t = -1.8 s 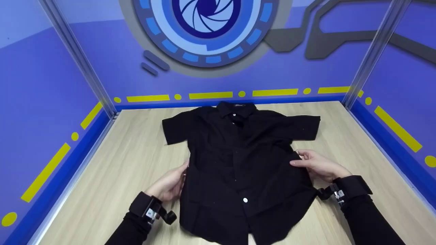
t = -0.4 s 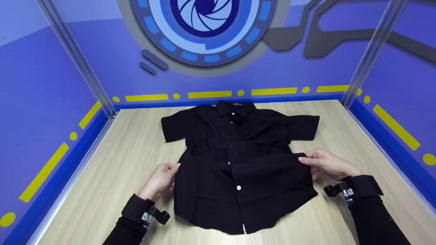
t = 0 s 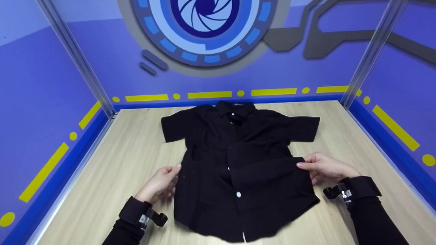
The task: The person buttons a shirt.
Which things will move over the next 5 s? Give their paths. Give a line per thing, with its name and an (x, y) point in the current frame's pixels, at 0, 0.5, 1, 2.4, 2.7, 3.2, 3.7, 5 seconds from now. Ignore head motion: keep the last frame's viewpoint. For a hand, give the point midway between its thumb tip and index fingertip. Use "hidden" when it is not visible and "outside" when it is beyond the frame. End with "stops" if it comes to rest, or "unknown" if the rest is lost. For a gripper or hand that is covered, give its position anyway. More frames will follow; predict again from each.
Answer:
black short-sleeved button-up shirt: (238, 162) (239, 162) (238, 153) (237, 158) (236, 161) (237, 163) (238, 163) (239, 171)
left hand: (183, 174) (188, 192) (185, 157) (182, 187) (186, 179) (182, 181) (201, 171) (181, 161)
right hand: (302, 172) (302, 171) (303, 144) (302, 168) (291, 171) (292, 176) (278, 172) (296, 160)

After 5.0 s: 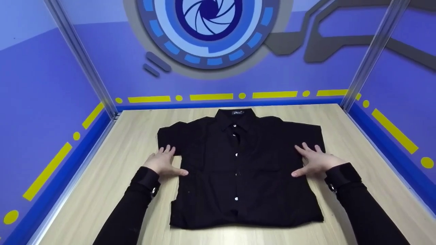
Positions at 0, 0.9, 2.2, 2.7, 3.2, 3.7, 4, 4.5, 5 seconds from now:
black short-sleeved button-up shirt: (240, 172) (240, 173) (241, 177) (241, 179) stops
left hand: (183, 162) (225, 122) (236, 153) (235, 146) (238, 145) (238, 146) (236, 146) (240, 145) (241, 148)
right hand: (297, 162) (258, 129) (241, 143) (244, 145) (242, 147) (243, 146) (243, 147) (244, 149) (245, 152)

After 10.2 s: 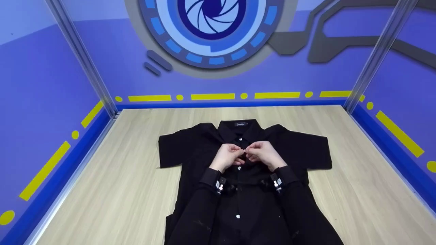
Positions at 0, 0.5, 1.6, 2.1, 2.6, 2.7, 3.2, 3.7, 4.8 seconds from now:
left hand: (246, 154) (246, 153) (246, 154) (245, 154) (244, 154) (244, 153) (245, 154) (242, 148) (238, 142)

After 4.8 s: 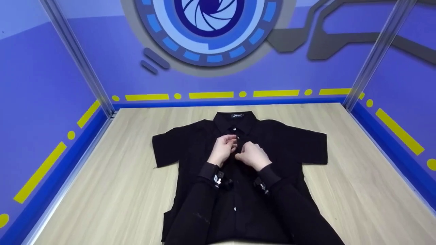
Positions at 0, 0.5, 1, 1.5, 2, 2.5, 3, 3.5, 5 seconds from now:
left hand: (237, 141) (240, 144) (240, 161) (240, 162) (242, 159) stops

